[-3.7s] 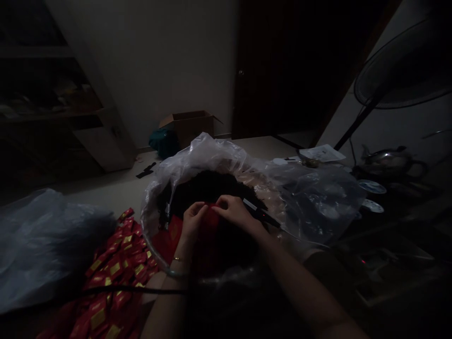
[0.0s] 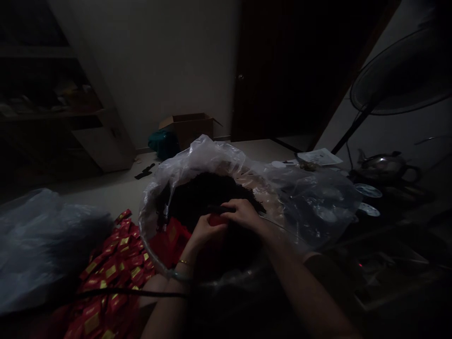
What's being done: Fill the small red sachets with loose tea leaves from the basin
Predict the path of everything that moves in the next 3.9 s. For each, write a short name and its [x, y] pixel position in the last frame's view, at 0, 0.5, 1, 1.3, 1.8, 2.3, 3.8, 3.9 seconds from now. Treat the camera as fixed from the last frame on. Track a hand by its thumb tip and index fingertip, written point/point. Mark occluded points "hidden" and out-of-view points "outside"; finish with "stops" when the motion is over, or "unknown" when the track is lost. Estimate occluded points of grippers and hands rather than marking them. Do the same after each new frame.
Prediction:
red sachet with gold label: [216, 226] [216, 226] [217, 226] [217, 226] [216, 224] [216, 226] [222, 227] [232, 218]
black handheld heat sealer: [230, 210] [230, 210] [230, 211] [230, 212] [234, 208] [231, 211] [256, 216] [256, 216]
left hand: [229, 226]/[225, 219] [229, 226]/[225, 218] [229, 225]/[225, 217] [228, 225]/[224, 218] [228, 223]/[223, 218] [229, 225]/[224, 219] [209, 206]/[216, 211] [205, 206]/[210, 206]
right hand: [222, 214]/[218, 207] [222, 214]/[218, 207] [222, 215]/[218, 208] [221, 216]/[217, 211] [227, 214]/[224, 201] [223, 216]/[219, 208] [226, 207]/[226, 210] [236, 199]/[237, 200]

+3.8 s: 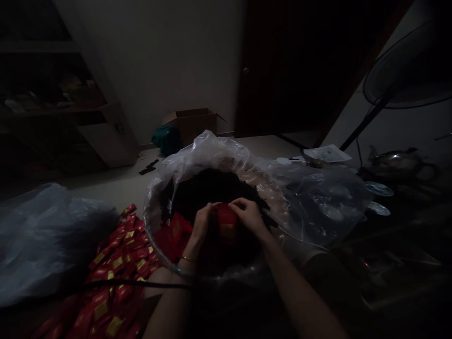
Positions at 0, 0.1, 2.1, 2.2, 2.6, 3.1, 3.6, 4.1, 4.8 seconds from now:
red sachet with gold label: [226, 223] [236, 215] hidden hidden hidden hidden hidden hidden hidden
red sachet with gold label: hidden hidden hidden [185, 231] [196, 226] [210, 224] [220, 213] [224, 210] [224, 217]
right hand: [230, 204]/[230, 206] [240, 196]/[241, 196] [203, 234]/[195, 228] [202, 239]/[192, 234] [204, 220]/[199, 205] [220, 208]/[213, 198] [223, 207]/[223, 209] [223, 213]/[221, 210] [222, 207]/[224, 220]

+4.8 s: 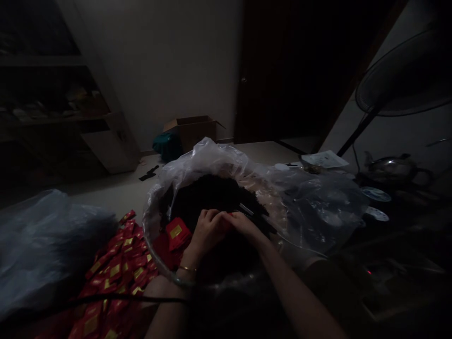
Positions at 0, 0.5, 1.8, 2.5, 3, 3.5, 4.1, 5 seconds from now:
red sachet with gold label: [223, 223] [224, 222] [194, 208] [203, 211] [202, 211] [198, 212] [204, 213] [204, 212]
left hand: [220, 228]/[225, 213] [222, 228]/[224, 211] [199, 211]/[191, 201] [206, 214]/[200, 203] [207, 214]/[200, 202] [205, 211]/[196, 201] [210, 214]/[201, 202] [213, 218]/[206, 202]
right hand: [221, 213]/[223, 226] [222, 213]/[215, 221] [212, 206]/[204, 199] [216, 201]/[209, 196] [207, 201]/[197, 193] [253, 264]/[239, 228] [233, 228]/[226, 218] [208, 211]/[202, 197]

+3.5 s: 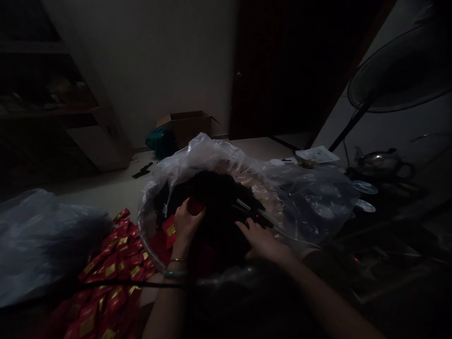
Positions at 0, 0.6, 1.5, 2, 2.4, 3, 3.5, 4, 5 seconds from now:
red sachet with gold label: [195, 209] [200, 210] [201, 209] [207, 207] [204, 209] [206, 211] [207, 218] [207, 212] [211, 216]
left hand: [202, 207]/[192, 197] [207, 211]/[197, 199] [210, 214]/[203, 198] [215, 221]/[209, 210] [215, 220]/[210, 207] [215, 218]/[211, 205] [208, 205]/[208, 206] [217, 217]/[215, 205] [219, 221]/[217, 211]
right hand: [250, 258]/[236, 224] [230, 224]/[223, 214] [205, 207]/[198, 194] [211, 195]/[203, 189] [202, 202]/[199, 200] [211, 198]/[209, 200] [210, 205]/[209, 205] [213, 204]/[209, 202] [216, 213]/[217, 216]

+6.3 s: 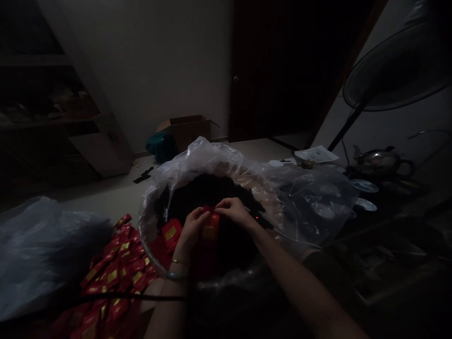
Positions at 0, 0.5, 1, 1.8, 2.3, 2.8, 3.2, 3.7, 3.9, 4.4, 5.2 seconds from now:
red sachet with gold label: [210, 225] [207, 219] [208, 220] [212, 225] [211, 227] [213, 228] [215, 227] [216, 232] [216, 234] [219, 235] [220, 230]
black handheld heat sealer: [257, 218] [252, 215] [240, 214] [226, 210] [229, 208] [234, 206] [232, 201] [230, 207] [229, 207] [231, 206] [256, 211]
left hand: [213, 213]/[211, 212] [218, 217]/[214, 214] [219, 219]/[215, 214] [225, 226]/[222, 219] [208, 209]/[221, 217] stops
right hand: [214, 210]/[213, 210] [243, 218]/[245, 206] [231, 213]/[230, 201] [218, 217]/[215, 215] [220, 208]/[216, 204] [226, 209]/[221, 206] [224, 208]/[217, 203] [222, 213]/[216, 207] [221, 213]/[215, 209] [224, 214]/[218, 210] [218, 213]/[219, 214]

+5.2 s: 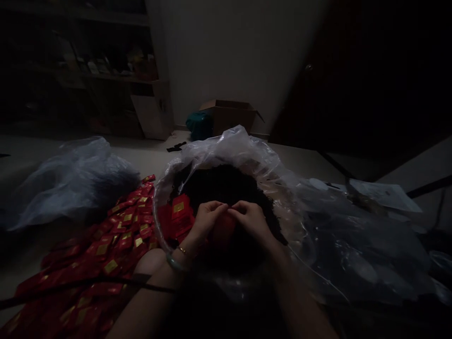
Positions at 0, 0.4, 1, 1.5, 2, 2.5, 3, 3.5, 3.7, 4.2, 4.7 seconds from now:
red sachet with gold label: [224, 226] [227, 235] [151, 178] hidden hidden hidden hidden hidden hidden hidden hidden
red sachet with gold label: [180, 209] [180, 209] [181, 202] [185, 204] [184, 206] [185, 199] [226, 194] [225, 216] [226, 217] [228, 218] [223, 212]
left hand: [230, 205]/[228, 209] [229, 204]/[228, 216] [189, 207]/[188, 206] [186, 209]/[186, 210] [186, 214]/[184, 218] [178, 205]/[180, 208] [216, 198]/[217, 198] [229, 209]/[228, 207] [231, 210]/[229, 208] [230, 206]/[231, 205] unknown
right hand: [229, 209]/[229, 210] [235, 213]/[235, 214] [230, 210]/[225, 193] [231, 214]/[227, 206] [231, 217]/[226, 211] [233, 211]/[229, 206] [228, 208]/[225, 200] [236, 208]/[227, 193] [229, 208]/[227, 192] [230, 210]/[227, 201] [234, 205]/[230, 206]

